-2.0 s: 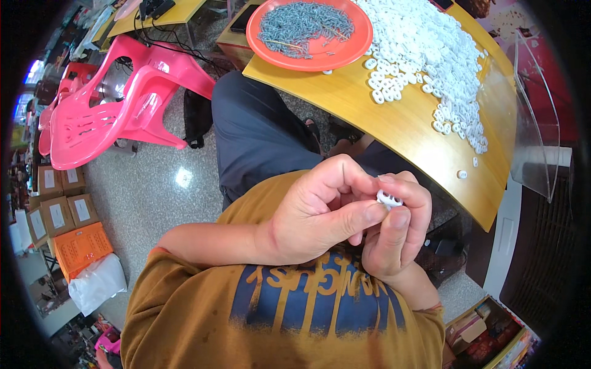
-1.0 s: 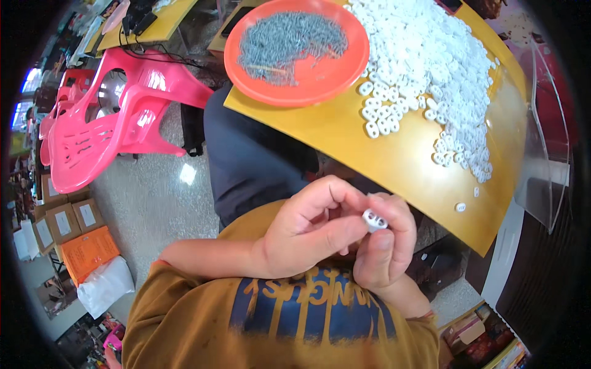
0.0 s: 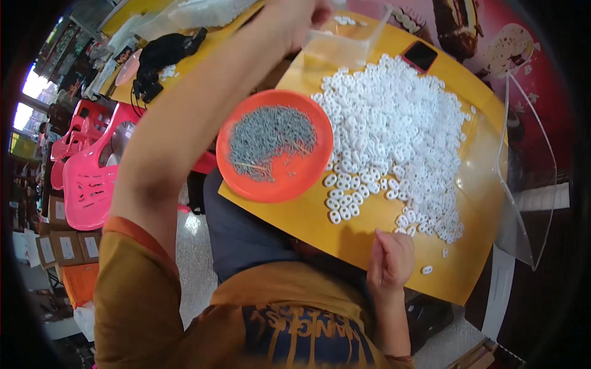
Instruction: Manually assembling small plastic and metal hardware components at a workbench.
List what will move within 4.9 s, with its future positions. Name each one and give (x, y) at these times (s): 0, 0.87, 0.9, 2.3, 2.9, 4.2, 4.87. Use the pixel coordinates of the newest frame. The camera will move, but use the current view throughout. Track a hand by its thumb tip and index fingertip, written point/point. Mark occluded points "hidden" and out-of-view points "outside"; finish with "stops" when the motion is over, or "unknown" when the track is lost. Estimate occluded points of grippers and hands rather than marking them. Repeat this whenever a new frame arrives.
small white plastic cord lock insert: hidden hidden hidden (341, 257) (312, 268) hidden hidden
left hand: (331, 9)/(330, 11) (375, 187)/(384, 180) (375, 186)/(383, 180) (331, 250)/(340, 246) (309, 269)/(313, 268) (302, 269)/(309, 271) (297, 269)/(303, 271)
right hand: (381, 241)/(380, 234) (377, 250)/(380, 240) (378, 250)/(381, 240) (340, 262)/(343, 245) (317, 215)/(316, 192) (309, 160)/(303, 152) (308, 148)/(304, 147)

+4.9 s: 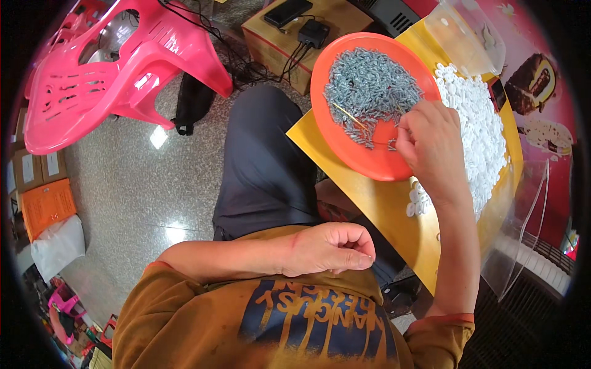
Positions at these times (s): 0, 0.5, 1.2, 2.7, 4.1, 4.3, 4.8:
small white plastic cord lock insert: hidden (385, 240) hidden (375, 319) (372, 314) stops
small metal spring: hidden (432, 227) (386, 305) (379, 315) (374, 315) (374, 308) (379, 314)
left hand: (368, 262)/(367, 262) (372, 251)/(389, 236) (374, 304)/(376, 306) (369, 321)/(375, 313) (363, 315)/(374, 309) (360, 311)/(372, 305) (361, 311)/(371, 314)
right hand: (412, 129)/(413, 128) (442, 224)/(436, 221) (396, 306)/(391, 299) (390, 316)/(380, 312) (380, 318)/(377, 314) (373, 313)/(374, 310) (381, 320)/(385, 304)

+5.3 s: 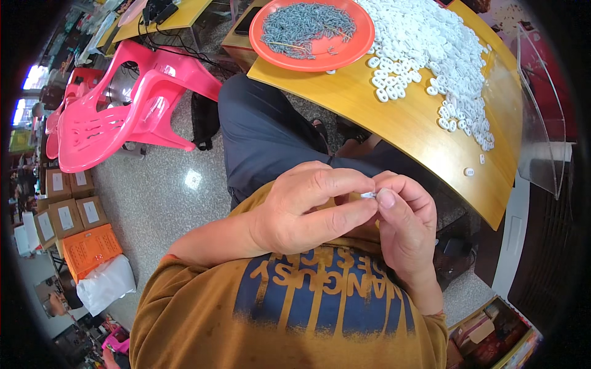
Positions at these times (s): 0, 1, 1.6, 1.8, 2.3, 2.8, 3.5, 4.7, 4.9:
small white plastic cord lock insert: (368, 195) (366, 189) (368, 196) (367, 195) (368, 188) (364, 190) (360, 176) (360, 162) (357, 156)
small metal spring: (377, 195) (373, 193) (375, 198) (376, 196) (379, 193) (369, 191) (365, 178) (369, 163) (366, 157)
left hand: (354, 209)/(368, 204) (357, 196)/(372, 182) (353, 201)/(372, 188) (353, 202)/(372, 189) (357, 192)/(371, 181) (353, 193)/(369, 183) (353, 172)/(361, 167) (356, 160)/(361, 156) (353, 154)/(359, 151)
right hand: (384, 194)/(373, 194) (380, 198)/(373, 192) (375, 201)/(378, 196) (374, 199)/(377, 196) (379, 200)/(378, 190) (375, 194)/(374, 193) (375, 181)/(375, 179) (394, 116)/(395, 97) (388, 114)/(388, 98)

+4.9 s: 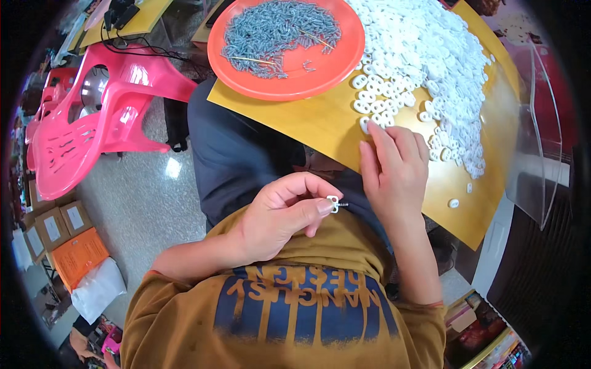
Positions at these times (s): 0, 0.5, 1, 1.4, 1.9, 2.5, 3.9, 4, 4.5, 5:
small white plastic cord lock insert: (332, 204) (335, 182) (322, 181) (321, 200) (326, 263) (331, 260) (341, 265) (341, 264) (340, 262) (338, 268)
small metal spring: (343, 205) (345, 183) (332, 183) (330, 203) (336, 264) (341, 262) (350, 266) (348, 264) hidden hidden
white oval two-hole plastic shell: (366, 125) (333, 139) (330, 146) (361, 182) (360, 266) (369, 255) (363, 262) (360, 263) (354, 260) (348, 264)
left hand: (327, 203)/(335, 196) (329, 181)/(339, 177) (316, 180)/(325, 176) (310, 198)/(321, 193) (317, 259)/(329, 252) (323, 256)/(331, 246) (331, 262)/(333, 251) (331, 260)/(332, 250) (333, 264)/(341, 249) (335, 271)/(343, 248)
right hand: (372, 146)/(374, 128) (374, 151)/(376, 137) (338, 157)/(338, 134) (373, 182)/(356, 167) (367, 268)/(361, 237) (387, 256)/(373, 232) (363, 271)/(374, 248) (358, 269)/(370, 249) (351, 265)/(364, 253) (350, 270)/(359, 253)

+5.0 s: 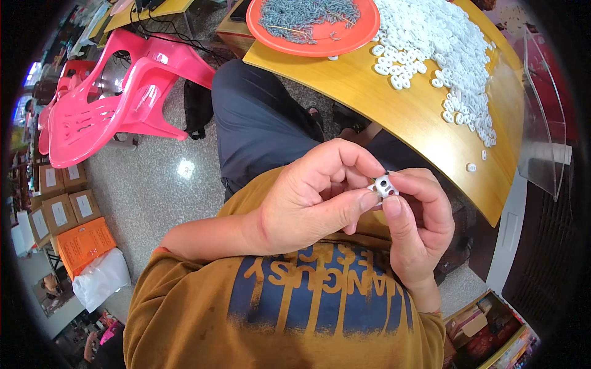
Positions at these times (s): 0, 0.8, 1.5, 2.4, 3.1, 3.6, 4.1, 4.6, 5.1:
small white plastic cord lock insert: (376, 194) (382, 200) (382, 203) (388, 209) (389, 209) (395, 207) (398, 206) hidden hidden
white oval two-hole plastic shell: (386, 187) (391, 192) (391, 196) (394, 199) (393, 201) (399, 199) (402, 198) (397, 200) (392, 199)
left hand: (373, 195)/(379, 173) (366, 205)/(389, 170) (369, 212)/(393, 180) (373, 217)/(391, 183) (375, 218)/(391, 193) (380, 211)/(394, 192) (384, 212)/(397, 194) (376, 214)/(395, 187) (375, 210)/(391, 191)
right hand: (387, 202)/(395, 178) (388, 210)/(396, 181) (380, 221)/(394, 186) (386, 221)/(397, 181) (389, 222)/(396, 187) (397, 220)/(402, 186) (405, 218)/(407, 186) (396, 218)/(402, 185) (394, 212)/(401, 187)

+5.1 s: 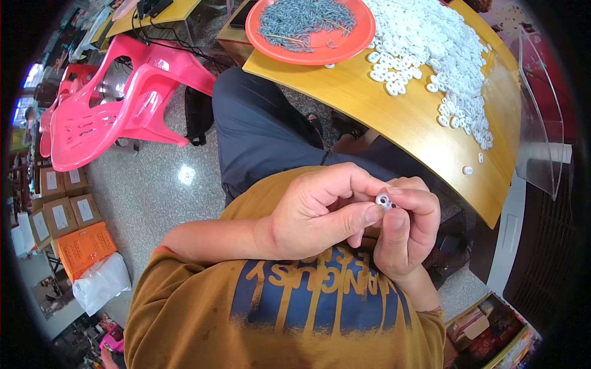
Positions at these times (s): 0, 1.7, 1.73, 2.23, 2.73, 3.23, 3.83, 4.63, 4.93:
white oval two-hole plastic shell: (385, 202) (376, 193) (376, 192) (376, 198) (375, 207) (373, 208) (375, 202) (363, 185) (277, 101)
left hand: (369, 214)/(384, 195) (357, 196)/(371, 174) (358, 197)/(371, 172) (355, 202)/(366, 185) (351, 217)/(367, 216) (352, 210)/(363, 196) (354, 210)/(366, 202) (343, 189)/(349, 180) (264, 110)/(265, 100)
right hand: (387, 215)/(393, 190) (379, 209)/(381, 181) (380, 208)/(382, 178) (378, 213)/(378, 183) (373, 225)/(377, 196) (370, 225)/(380, 196) (368, 218)/(377, 197) (369, 192)/(368, 176) (365, 166)/(358, 158)

